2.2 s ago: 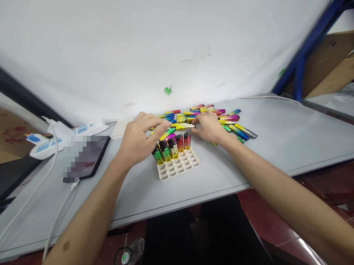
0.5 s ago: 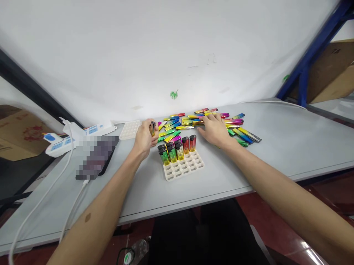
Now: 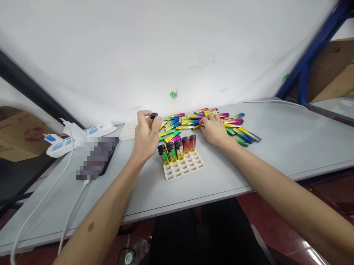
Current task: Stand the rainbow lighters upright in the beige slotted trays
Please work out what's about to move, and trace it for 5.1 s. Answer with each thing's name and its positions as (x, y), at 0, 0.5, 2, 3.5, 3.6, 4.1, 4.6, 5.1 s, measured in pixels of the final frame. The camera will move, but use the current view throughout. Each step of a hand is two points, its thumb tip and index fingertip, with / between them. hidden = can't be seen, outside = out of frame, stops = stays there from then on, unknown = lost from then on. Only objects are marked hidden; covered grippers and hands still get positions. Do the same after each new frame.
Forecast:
silver and gold lighter: (153, 121) (187, 137) (186, 147) stops
silver and gold lighter: hidden (198, 123) (175, 133) (150, 129) (149, 129) (160, 112) (201, 136) (195, 145)
left hand: (156, 116)/(155, 119) (189, 134)/(194, 126) (175, 126)/(171, 139) (151, 121)/(154, 132) (150, 120)/(153, 131) (167, 112)/(170, 106) (203, 139)/(206, 135) (198, 144)/(198, 142)
right hand: (203, 126)/(201, 123) (198, 124)/(196, 121) (184, 131)/(183, 125) (199, 123)/(197, 126) (200, 122)/(199, 125) (200, 132)/(202, 133) (198, 136)/(200, 136) (199, 137)/(196, 133)

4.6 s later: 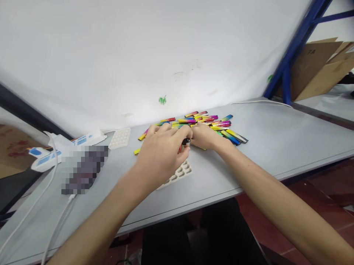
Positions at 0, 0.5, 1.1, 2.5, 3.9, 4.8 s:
silver and gold lighter: (185, 143) (182, 151) stops
green and gold lighter: hidden (190, 137) (171, 134) (131, 133) (147, 171) (151, 168)
red and gold lighter: hidden hidden hidden (192, 122) (195, 104) (183, 128)
left hand: (187, 147)/(189, 142) (184, 151)/(184, 149) (173, 131)/(173, 132) (129, 125)/(137, 131) (149, 170)/(145, 163) (152, 171)/(148, 159)
right hand: (187, 140)/(189, 140) (188, 142)/(186, 138) (176, 129)/(180, 127) (192, 117)/(192, 118) (194, 104)/(194, 102) (181, 128)/(184, 125)

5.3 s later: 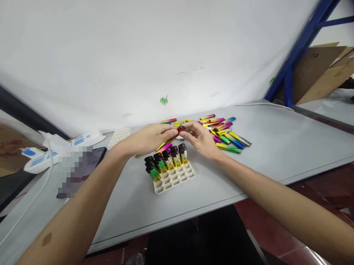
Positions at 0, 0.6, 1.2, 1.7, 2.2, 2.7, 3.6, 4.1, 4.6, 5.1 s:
red and gold lighter: (178, 130) (139, 137) (138, 139) (140, 140) (140, 133) (165, 167) (163, 170) stops
silver and gold lighter: hidden (177, 137) (177, 137) (177, 137) (188, 127) (187, 135) (181, 137) (172, 133) (144, 136) (145, 136)
left hand: (177, 131)/(174, 140) (141, 125)/(146, 137) (135, 127)/(145, 135) (138, 129)/(146, 134) (140, 132)/(141, 127) (166, 167)/(166, 163) (166, 161)/(167, 160) (174, 132)/(170, 143) (140, 123)/(150, 136) (144, 128)/(151, 134)
right hand: (181, 132)/(180, 128) (183, 140)/(183, 138) (186, 142)/(187, 139) (187, 142)/(189, 139) (187, 126)/(187, 129) (183, 134)/(184, 138) (182, 137)/(182, 132) (178, 134)/(178, 130) (184, 138)/(186, 135) (186, 140)/(188, 136)

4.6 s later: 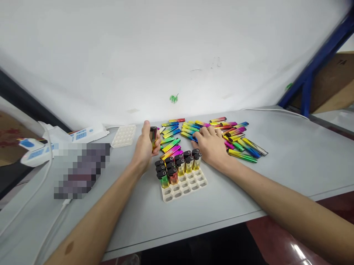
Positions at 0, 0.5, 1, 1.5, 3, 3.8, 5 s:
silver and gold lighter: (153, 136) (154, 137) (152, 137) (164, 126) (183, 174) stops
blue and gold lighter: (189, 135) (189, 135) (189, 135) (189, 135) (191, 137) (158, 127) (150, 138)
left hand: (150, 121)/(160, 137) (154, 127)/(161, 135) (152, 127)/(159, 132) (166, 124)/(166, 117) (191, 166)/(192, 169) (164, 132)/(164, 134) (151, 128)/(157, 135)
right hand: (194, 141)/(195, 138) (196, 144)/(197, 139) (198, 143)/(201, 141) (197, 143)/(201, 142) (196, 139)/(196, 135) (194, 138)/(193, 132) (198, 142)/(199, 138)

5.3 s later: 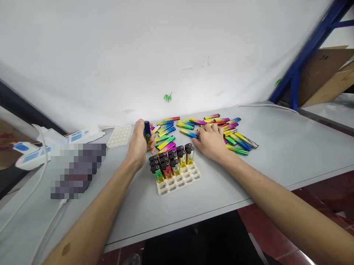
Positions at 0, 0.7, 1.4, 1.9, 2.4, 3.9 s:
blue and gold lighter: (147, 132) (186, 149) (184, 162) stops
blue and gold lighter: (189, 133) (199, 129) (197, 129) (188, 133) (183, 126) (145, 136)
left hand: (145, 120)/(151, 127) (188, 154)/(192, 145) (189, 167)/(188, 164) (193, 160)/(188, 160) (187, 128)/(185, 135) (144, 126)/(151, 131)
right hand: (194, 138)/(198, 136) (193, 128)/(193, 128) (192, 129)/(190, 131) (191, 128)/(188, 124) (193, 126)/(190, 125) (194, 139)/(194, 137)

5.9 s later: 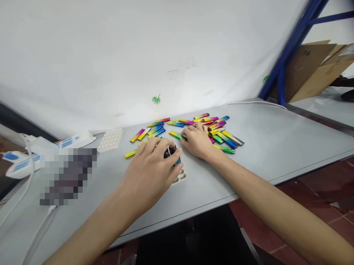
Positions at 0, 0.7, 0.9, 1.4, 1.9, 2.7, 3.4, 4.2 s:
red and gold lighter: (162, 120) (162, 120) (162, 120) (162, 119) (151, 137) (138, 141) (130, 140) hidden
left hand: (180, 164)/(182, 154) (139, 132)/(144, 133) (148, 142)/(151, 139) (149, 142)/(151, 140) (153, 142)/(157, 135) (136, 136)/(138, 147) (128, 130)/(132, 143) unknown
right hand: (183, 139)/(183, 137) (172, 129)/(172, 127) (169, 122)/(166, 119) (166, 118)/(165, 116) (154, 137)/(153, 133) (179, 141)/(181, 138) (179, 141)/(182, 138) (180, 141)/(185, 139)

